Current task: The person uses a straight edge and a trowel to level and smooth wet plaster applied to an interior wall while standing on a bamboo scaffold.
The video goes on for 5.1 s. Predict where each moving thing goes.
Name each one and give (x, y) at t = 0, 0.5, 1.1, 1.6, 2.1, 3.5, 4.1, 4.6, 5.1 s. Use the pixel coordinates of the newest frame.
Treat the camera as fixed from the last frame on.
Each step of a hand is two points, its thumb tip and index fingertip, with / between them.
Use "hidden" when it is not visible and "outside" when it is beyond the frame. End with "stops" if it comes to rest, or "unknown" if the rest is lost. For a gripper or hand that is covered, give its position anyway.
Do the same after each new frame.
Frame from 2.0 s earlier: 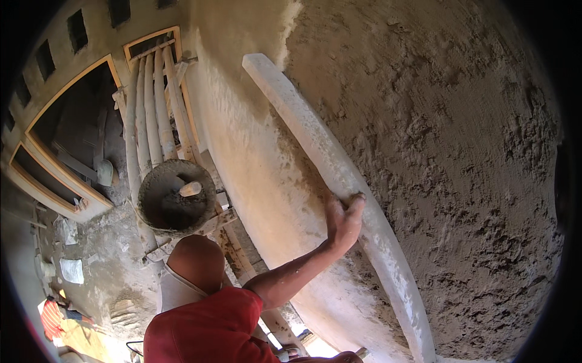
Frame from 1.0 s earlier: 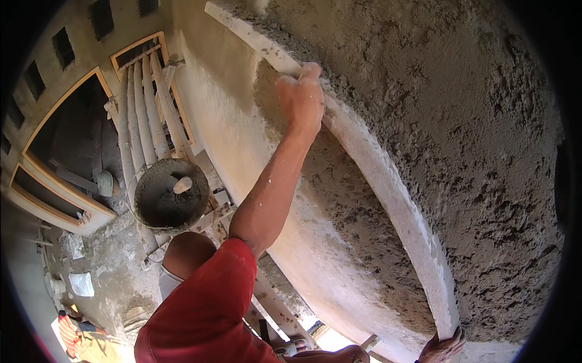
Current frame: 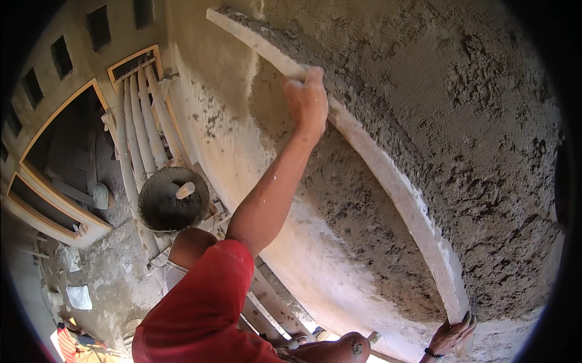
long straight edge board: (371, 154) (386, 152) (376, 187) (443, 149) (394, 190) (361, 204) (491, 134) (442, 163) hidden
left hand: (315, 71)/(315, 80) (350, 83)/(338, 80) (358, 137)/(341, 132) (315, 8)/(332, 16) (369, 135)/(356, 123) (352, 175)/(338, 165) outside (373, 55)/(363, 64) outside
right hand: (458, 317)/(472, 312) (461, 327)/(476, 324) (456, 336)/(469, 333) (487, 312)/(504, 306) (467, 339)/(480, 335) (443, 340)/(454, 338) (512, 299)/(526, 295) (491, 329)/(505, 326) unknown

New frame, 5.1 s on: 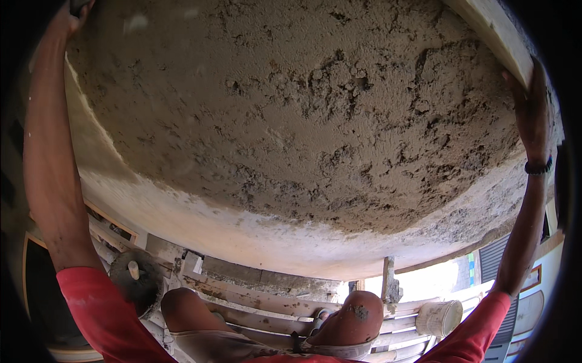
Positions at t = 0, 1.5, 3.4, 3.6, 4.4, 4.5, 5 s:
long straight edge board: (486, 27) (331, 159) (376, 0) outside (496, 41) (509, 48) (276, 165)

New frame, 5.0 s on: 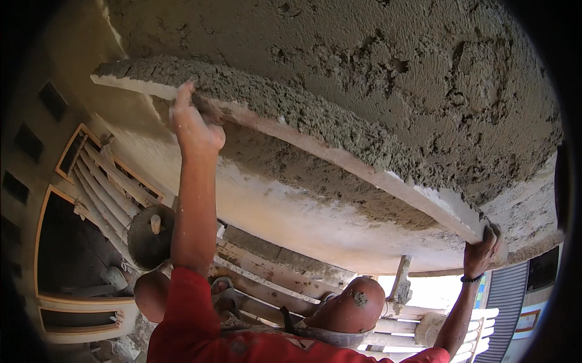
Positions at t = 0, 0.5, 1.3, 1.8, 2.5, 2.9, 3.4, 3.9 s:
long straight edge board: (305, 133) (290, 196) (219, 212) (78, 278) (71, 329) (80, 354) hidden hidden
wooden-handled trowel: (156, 226) (156, 226) (156, 226) (156, 226) (156, 226) (156, 236) (111, 169) (87, 124)
left hand: (187, 84)/(191, 81) (225, 173)/(231, 168) (156, 205)/(173, 191) (36, 264)/(48, 241) unknown
right hand: (477, 230)/(489, 225) (451, 253)/(462, 243) (447, 260)/(455, 238) (334, 312)/(339, 267) (155, 230)/(150, 201) (164, 239)/(160, 232) (134, 191)/(141, 189) (102, 143)/(115, 147)

